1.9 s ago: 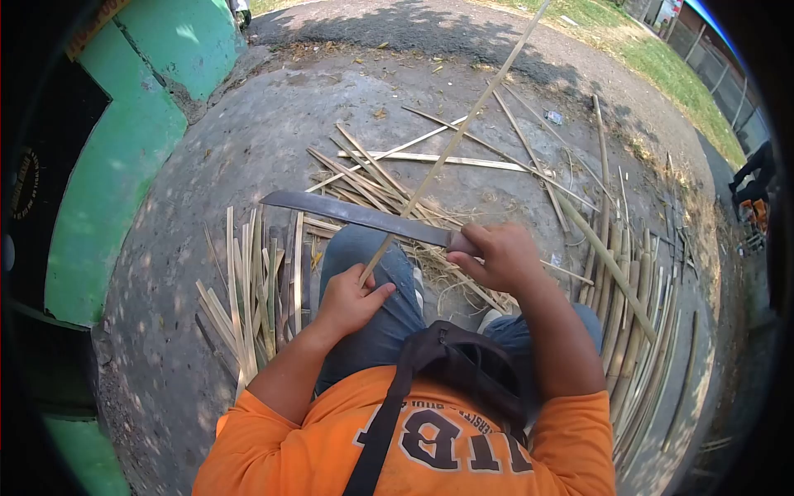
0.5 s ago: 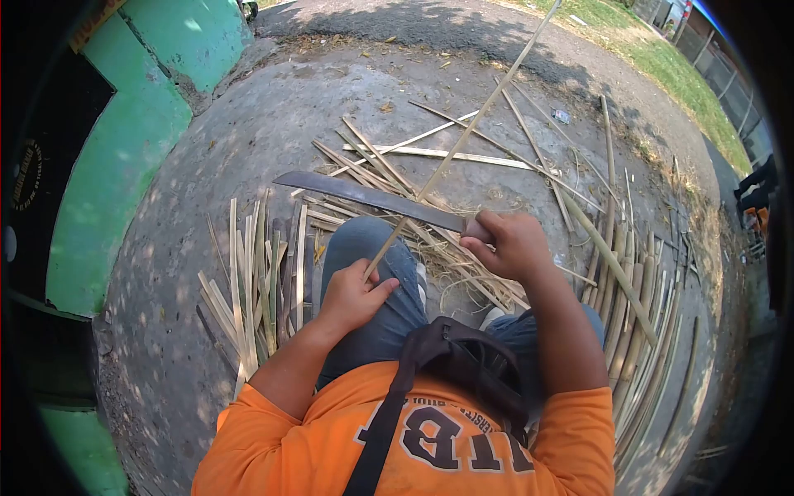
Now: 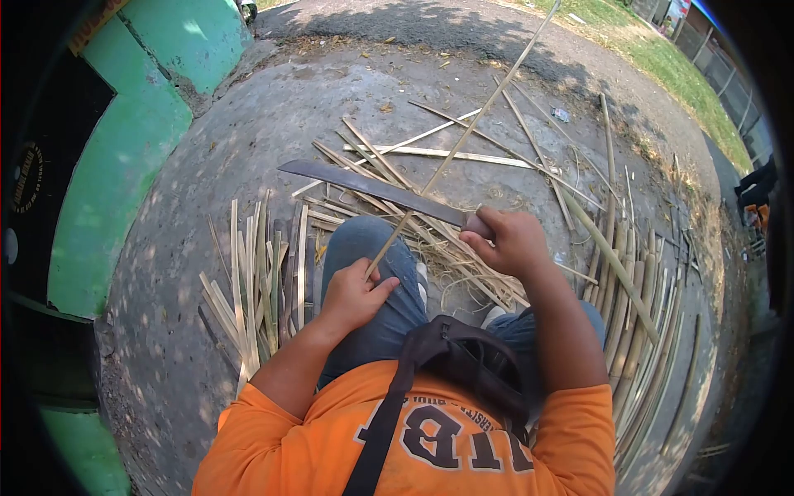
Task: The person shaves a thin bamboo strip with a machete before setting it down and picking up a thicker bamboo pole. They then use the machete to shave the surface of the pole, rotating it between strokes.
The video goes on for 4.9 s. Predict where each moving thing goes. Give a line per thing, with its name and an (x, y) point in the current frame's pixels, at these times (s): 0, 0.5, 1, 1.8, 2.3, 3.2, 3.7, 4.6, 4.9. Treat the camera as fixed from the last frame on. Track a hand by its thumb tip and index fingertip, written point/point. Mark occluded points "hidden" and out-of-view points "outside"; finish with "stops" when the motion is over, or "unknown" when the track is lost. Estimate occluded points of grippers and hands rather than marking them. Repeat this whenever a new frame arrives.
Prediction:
machete: (387, 192) (394, 190) (395, 188) (374, 221) (380, 218) (375, 209) (400, 170) (510, 121) (582, 92)
thin bamboo strip: (462, 139) (469, 142) (470, 142) (468, 134) (482, 143) (471, 133) (466, 135) (540, 125) (559, 144)
right hand: (463, 236)/(487, 228) (465, 233)/(487, 228) (463, 234)/(488, 226) (446, 254)/(471, 242) (456, 251)/(481, 239) (452, 242)/(476, 230) (472, 221)/(495, 213) (540, 189)/(539, 197) (592, 190)/(577, 202)

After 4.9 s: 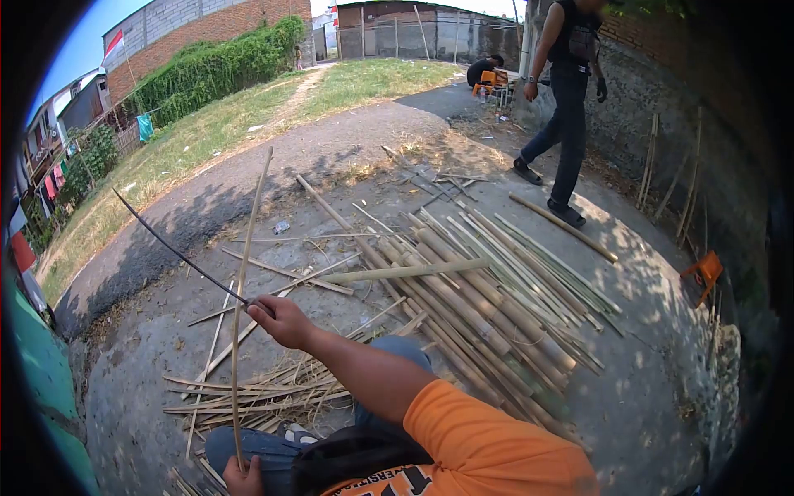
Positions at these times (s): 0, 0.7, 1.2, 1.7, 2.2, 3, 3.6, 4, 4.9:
machete: (196, 268) (321, 242) (344, 259) (301, 279) (311, 275) (303, 274) (292, 271) (283, 266) (209, 250)
thin bamboo strip: (241, 288) (224, 265) (213, 270) (175, 306) (152, 281) (177, 308) (189, 315) (182, 320) (182, 318)
left hand: (256, 459)/(251, 466) (250, 455)/(245, 466) (252, 462)/(246, 465) (237, 472)/(233, 480) (216, 457)/(218, 468) (233, 465)/(228, 475) (239, 463)/(236, 474) (238, 465)/(236, 478) (236, 455)/(234, 466)
right hand: (248, 309)/(262, 317) (320, 257)/(295, 280) (336, 260)/(317, 282) (289, 282)/(286, 301) (294, 279)/(293, 297) (289, 285)/(290, 298) (282, 285)/(285, 294) (276, 288)/(279, 296) (249, 312)/(262, 310)

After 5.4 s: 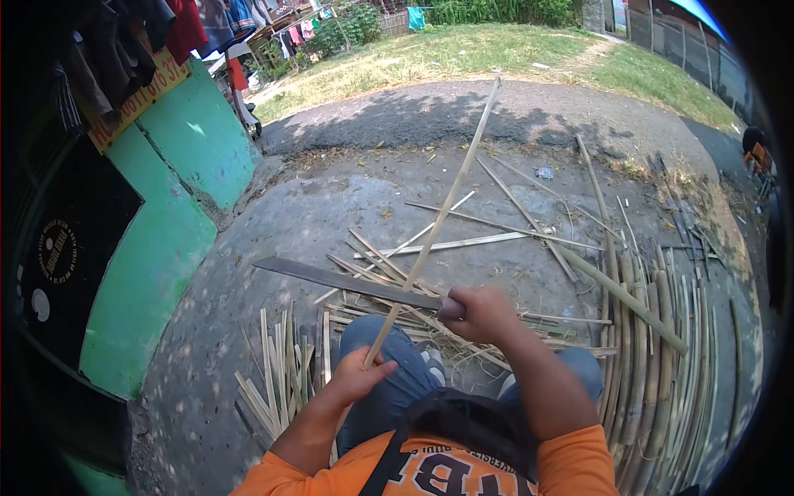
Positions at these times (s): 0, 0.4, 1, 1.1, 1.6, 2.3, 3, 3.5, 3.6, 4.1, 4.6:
machete: (370, 288) (378, 279) (365, 310) (363, 305) (359, 309) (370, 281) (368, 301) (370, 300) (380, 285) (430, 238) (425, 216)
thin bamboo strip: (438, 226) (446, 221) (452, 224) (452, 223) (440, 215) (420, 232) (435, 227) (429, 234) (434, 234) (427, 247) (426, 235)
left hand: (395, 364)/(381, 365) (403, 371)/(385, 365) (404, 375)/(384, 366) (403, 373)/(384, 365) (398, 368)/(379, 362) (385, 375)/(367, 371) (386, 364)/(366, 359) (376, 371)/(357, 369) (375, 369)/(356, 369) (351, 353)/(335, 359) (348, 354)/(336, 366)
right hand: (445, 317)/(458, 305) (452, 302)/(462, 295) (448, 318)/(455, 310) (447, 313)/(455, 306) (441, 314)/(449, 309) (449, 306)/(456, 302) (451, 306)/(458, 301) (456, 304)/(462, 300) (465, 298)/(470, 293) (499, 274)/(505, 271) (494, 272)/(500, 267)

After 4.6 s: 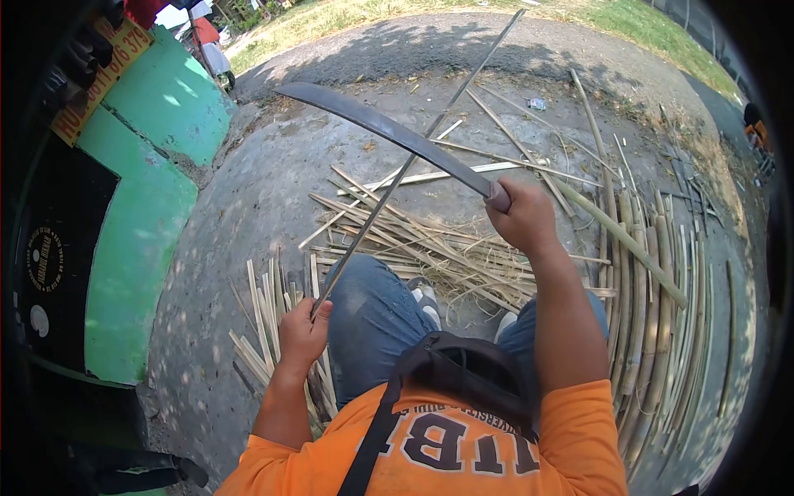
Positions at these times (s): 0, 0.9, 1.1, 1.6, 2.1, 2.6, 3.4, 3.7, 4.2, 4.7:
machete: (407, 139) (442, 123) (465, 100) (446, 121) (421, 142) (406, 161) (403, 165) (419, 149) (368, 201) (365, 204)
thin bamboo strip: (409, 161) (440, 167) (443, 163) (432, 164) (434, 166) (436, 167) (436, 168) (433, 173) (425, 158) (434, 158)
left hand: (331, 302)/(319, 316) (345, 320)/(336, 335) (339, 320)/(333, 336) (333, 316)/(324, 329) (339, 311)/(328, 322) (340, 310)/(330, 320) (340, 315)/(333, 327) (336, 321)/(327, 334) (339, 315)/(335, 327) (346, 313)/(339, 325)
right hand: (490, 201)/(496, 195) (508, 183)/(516, 183) (517, 177)/(524, 178) (512, 190)/(515, 187) (492, 201)/(496, 199) (489, 202)/(493, 201) (490, 199)/(499, 200) (501, 193)/(505, 191) (469, 218)/(476, 214) (463, 224)/(468, 219)

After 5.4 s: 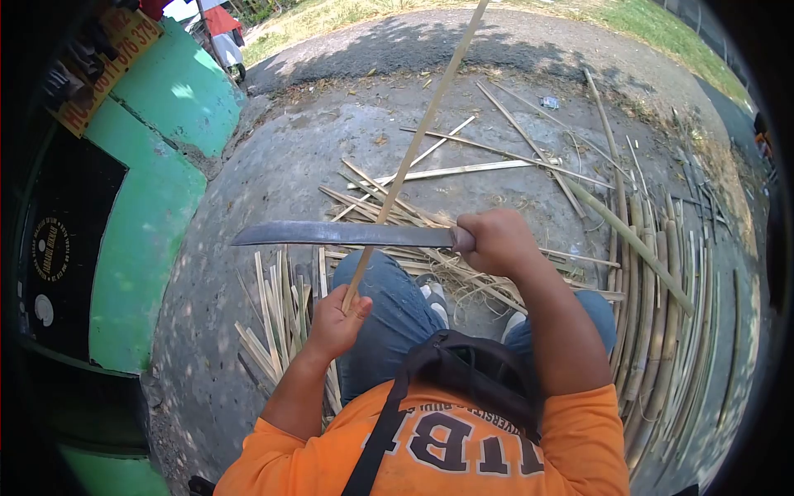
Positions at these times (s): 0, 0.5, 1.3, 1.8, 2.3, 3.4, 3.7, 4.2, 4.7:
machete: (360, 234) (365, 222) (352, 252) (347, 264) (344, 253) (344, 261) (358, 240) (349, 262) (359, 259)
thin bamboo strip: (414, 146) (408, 148) (429, 157) (412, 145) (404, 147) (406, 152) (407, 152) (434, 148) (442, 124)
left hand: (367, 297)/(353, 310) (379, 303)/(350, 309) (384, 318)/(360, 318) (397, 288)/(382, 269) (394, 279)/(374, 271) (390, 289)/(371, 280) (389, 289)/(368, 283) (391, 296)/(374, 288) (399, 293)/(376, 291)
right hand: (468, 243)/(472, 236) (470, 236)/(476, 229) (458, 251)/(462, 242) (448, 263)/(457, 256) (450, 257)/(454, 249) (449, 258)/(453, 250) (461, 246)/(468, 238) (451, 253)/(460, 248) (457, 250)/(467, 245)

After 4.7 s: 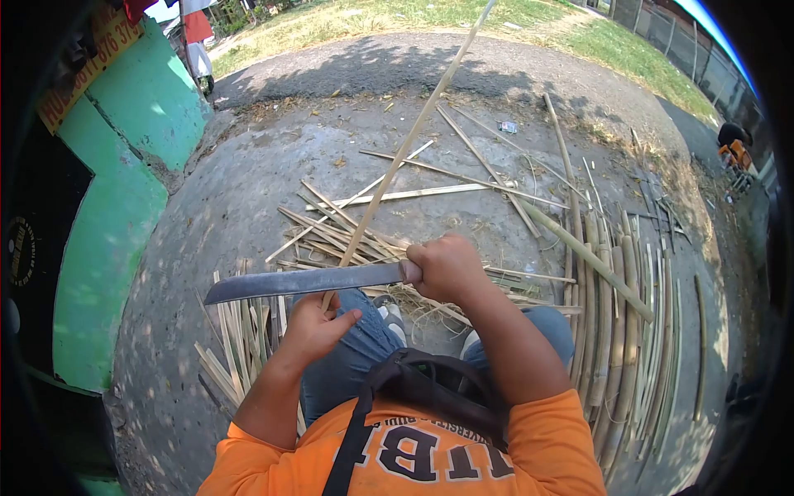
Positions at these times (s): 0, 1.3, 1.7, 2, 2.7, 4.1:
machete: (320, 280) (304, 272) (304, 273) (311, 264) (348, 207) (337, 216)
thin bamboo strip: (402, 151) (391, 166) (399, 170) (400, 165) (405, 174) (397, 169)
right hand: (414, 272)/(423, 266) (405, 277)/(410, 271) (407, 276)/(412, 270) (409, 274)/(413, 266) (432, 249)/(438, 243) (430, 249)/(434, 244)

